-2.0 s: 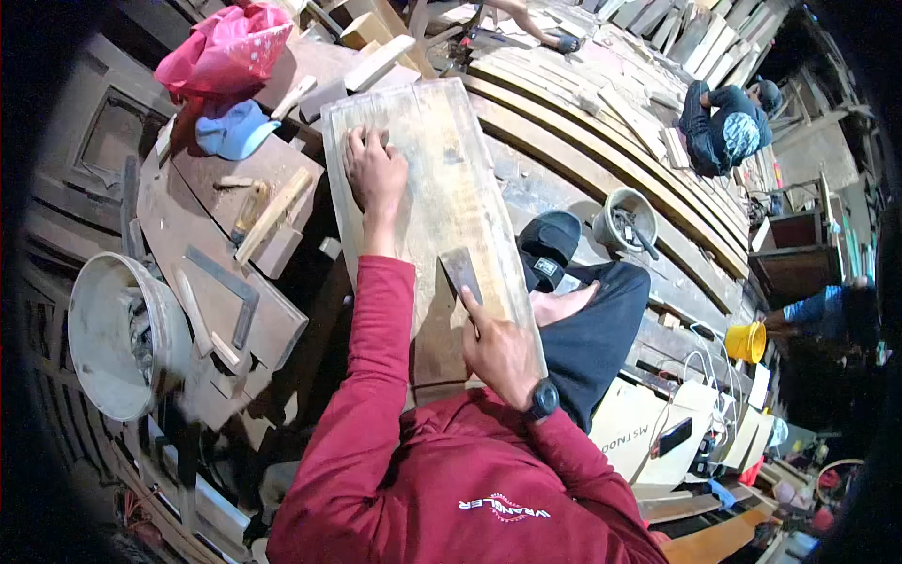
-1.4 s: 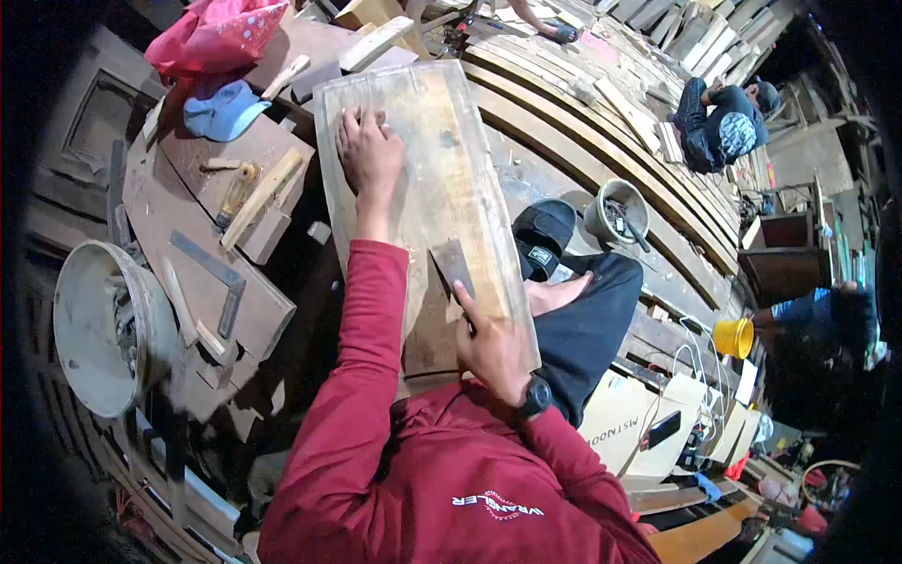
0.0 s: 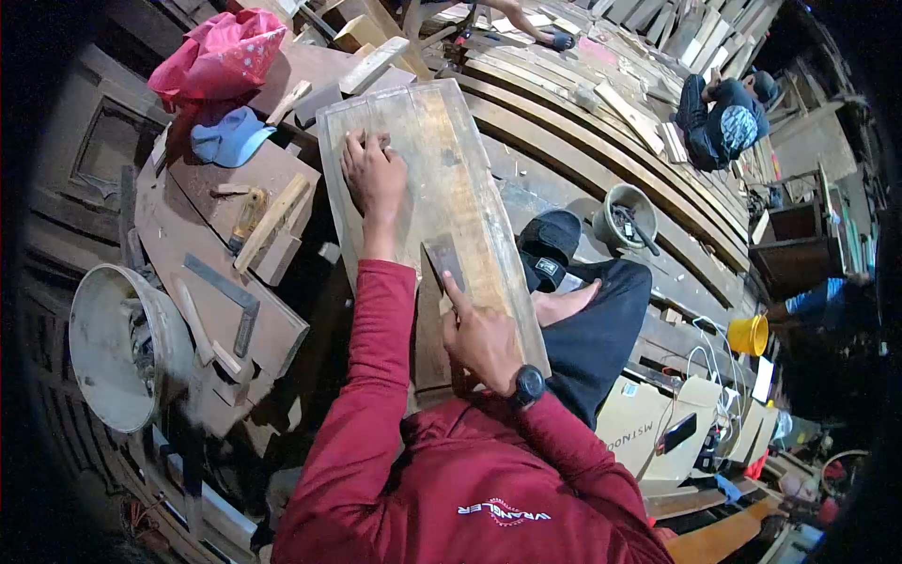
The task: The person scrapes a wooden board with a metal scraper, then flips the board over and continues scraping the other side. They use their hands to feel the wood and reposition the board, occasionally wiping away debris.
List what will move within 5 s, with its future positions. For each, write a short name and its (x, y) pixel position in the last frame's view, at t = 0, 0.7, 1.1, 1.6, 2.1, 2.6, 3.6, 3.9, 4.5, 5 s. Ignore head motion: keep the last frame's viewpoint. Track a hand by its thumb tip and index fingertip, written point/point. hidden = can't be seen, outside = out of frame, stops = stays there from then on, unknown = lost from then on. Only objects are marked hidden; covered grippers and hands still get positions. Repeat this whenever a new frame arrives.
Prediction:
right hand: (451, 311)/(448, 273) (459, 314)/(457, 279) (456, 288)/(454, 258) (462, 307)/(455, 272) (464, 320)/(457, 287) (471, 319)/(463, 286) (457, 294)/(451, 262) (458, 296)/(452, 264) (467, 304)/(463, 270) (462, 294)/(458, 260)

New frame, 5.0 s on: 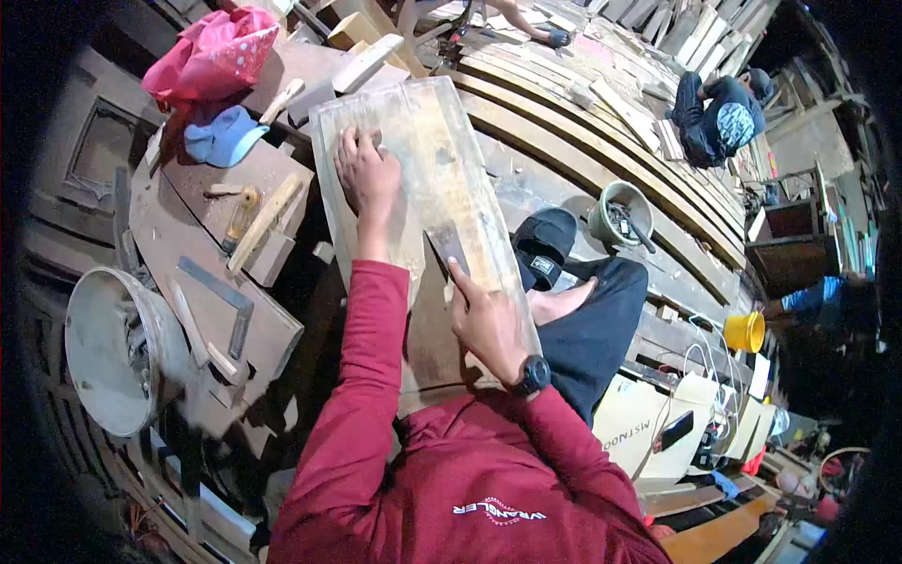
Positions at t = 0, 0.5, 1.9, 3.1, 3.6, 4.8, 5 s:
metal scraper with dark handle: (454, 262) (449, 259) (444, 277) (448, 260) (446, 271) (455, 293) (450, 274)
right hand: (457, 294)/(453, 260) (454, 288)/(448, 257) (451, 308)/(445, 276) (452, 290)/(448, 255) (453, 307)/(446, 273) (471, 337)/(459, 290) (464, 321)/(453, 270)

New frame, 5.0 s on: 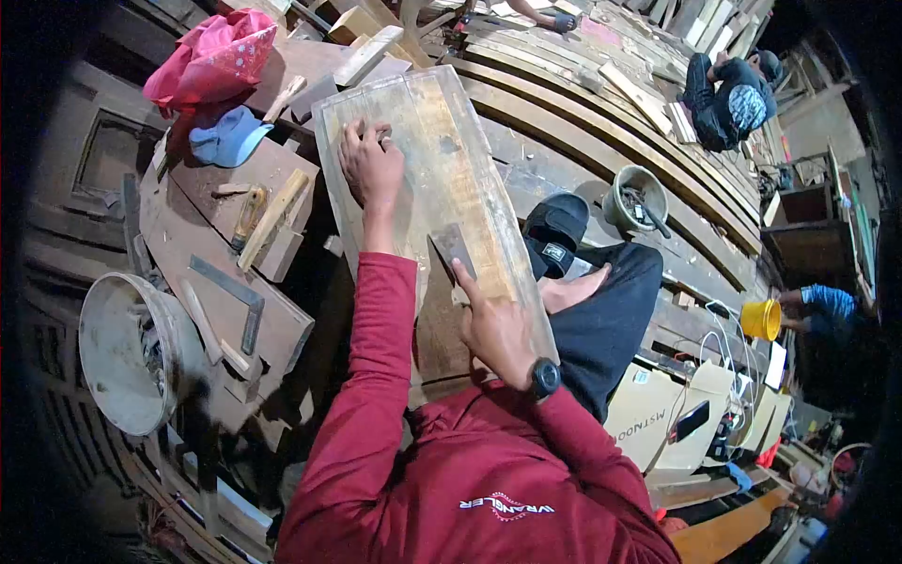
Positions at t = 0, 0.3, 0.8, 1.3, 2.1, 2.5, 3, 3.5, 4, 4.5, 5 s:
metal scraper with dark handle: (458, 264) (468, 293) (474, 297) (481, 313) (494, 339) (483, 317) (484, 326) (481, 317) (475, 312) (480, 316) (496, 325)
right hand: (473, 311)/(461, 260) (483, 341)/(471, 288) (489, 343)/(478, 293) (497, 358)/(485, 311) (510, 381)/(496, 335) (498, 362)/(485, 313) (502, 370)/(488, 325) (502, 363)/(484, 318) (491, 359)/(479, 309) (496, 361)/(484, 312) (513, 368)/(499, 324)

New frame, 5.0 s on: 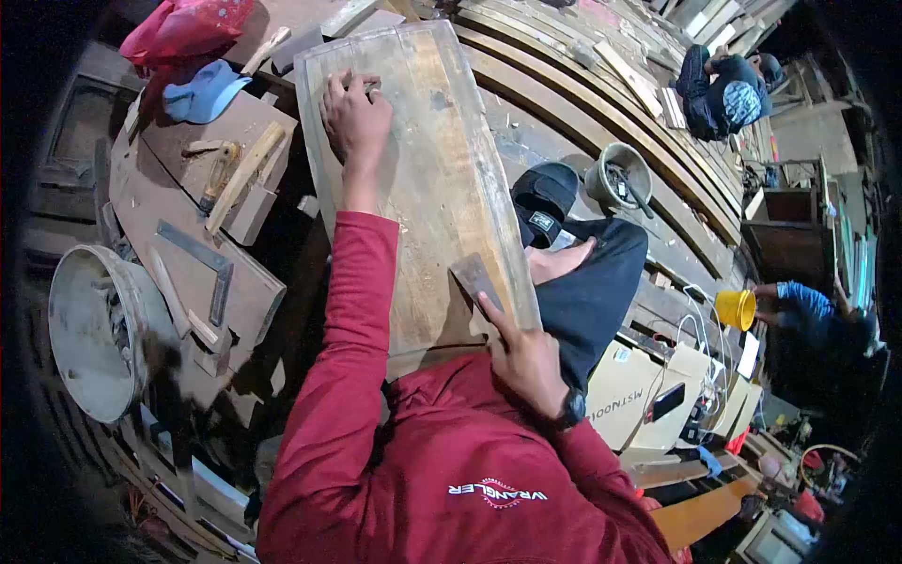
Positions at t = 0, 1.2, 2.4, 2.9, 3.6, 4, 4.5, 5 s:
metal scraper with dark handle: (482, 295) (504, 340) (476, 293) (473, 294) (485, 316) (483, 303) (478, 295) (472, 283)
right hand: (499, 341)/(486, 294) (516, 381)/(503, 337) (492, 340)/(482, 288) (491, 341)/(479, 289) (501, 361)/(488, 313) (494, 347)/(485, 301) (488, 341)/(480, 294) (482, 328)/(475, 279)

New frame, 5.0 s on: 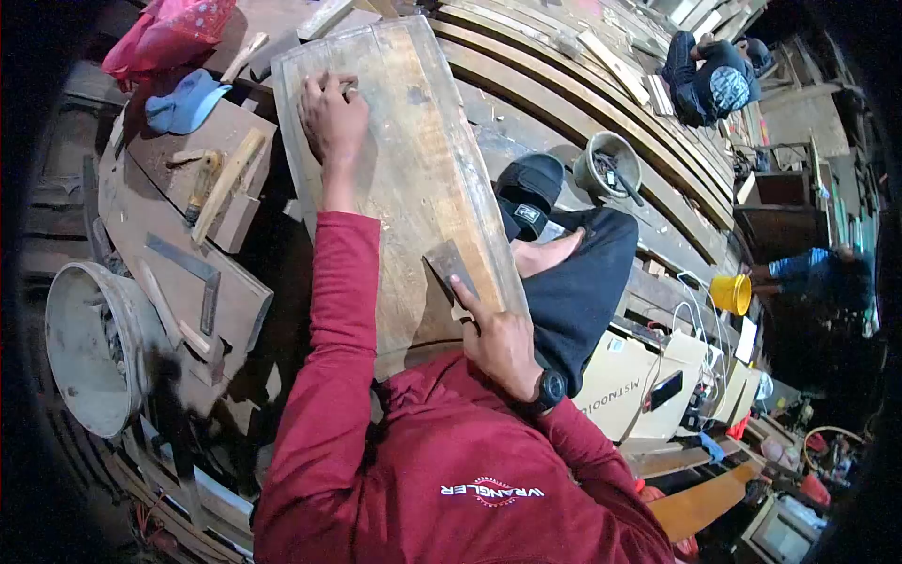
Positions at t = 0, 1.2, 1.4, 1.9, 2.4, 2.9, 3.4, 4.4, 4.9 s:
metal scraper with dark handle: (455, 279) (438, 273) (439, 271) (449, 272) stops
left hand: (351, 89)/(349, 78) (348, 88)/(347, 76) (349, 87)/(348, 76) (350, 87)/(350, 76) (361, 91)/(357, 78) (438, 219)/(431, 179) (395, 177)/(379, 146) stops
right hand: (469, 324)/(459, 275) (425, 333)/(422, 280) (426, 342)/(418, 291) (530, 476)/(514, 445) (615, 448)/(632, 389) (601, 398)/(616, 346) (704, 415)/(734, 353) (747, 468)/(795, 418) (755, 471)/(798, 438)

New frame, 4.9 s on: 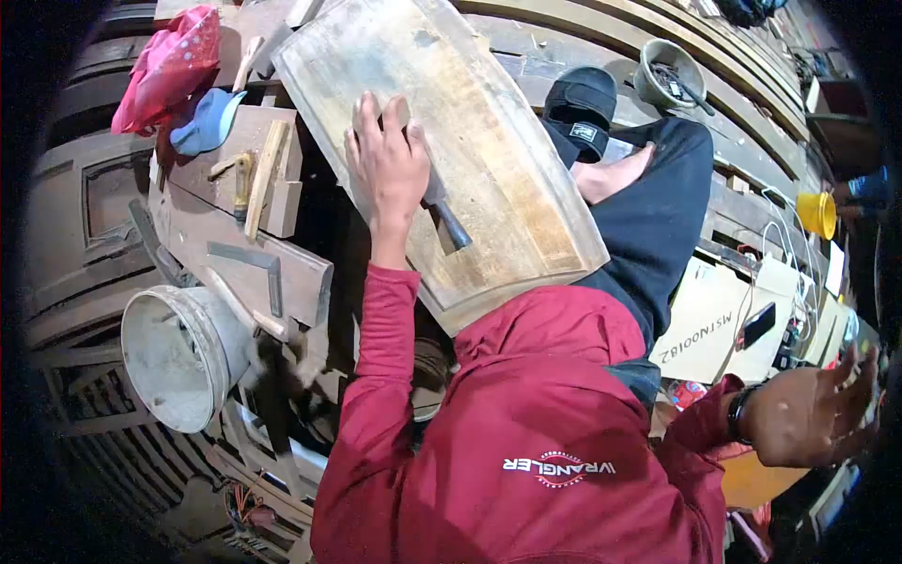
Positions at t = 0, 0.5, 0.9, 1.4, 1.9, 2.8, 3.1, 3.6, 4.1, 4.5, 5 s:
metal scraper with dark handle: (435, 196) (446, 176) (400, 155) (427, 170) (439, 164) (466, 146) (502, 166) (490, 157) (503, 165) (511, 172) (488, 171)
left hand: (412, 122)/(396, 98) (485, 205)/(453, 164) (453, 202)/(466, 159) (483, 208)/(505, 167) (496, 199)/(515, 165) (478, 192)/(499, 151) (494, 216)/(519, 179) (474, 208)/(501, 165) (498, 213)/(515, 179) (446, 179)/(452, 144) (728, 278)/(734, 247)

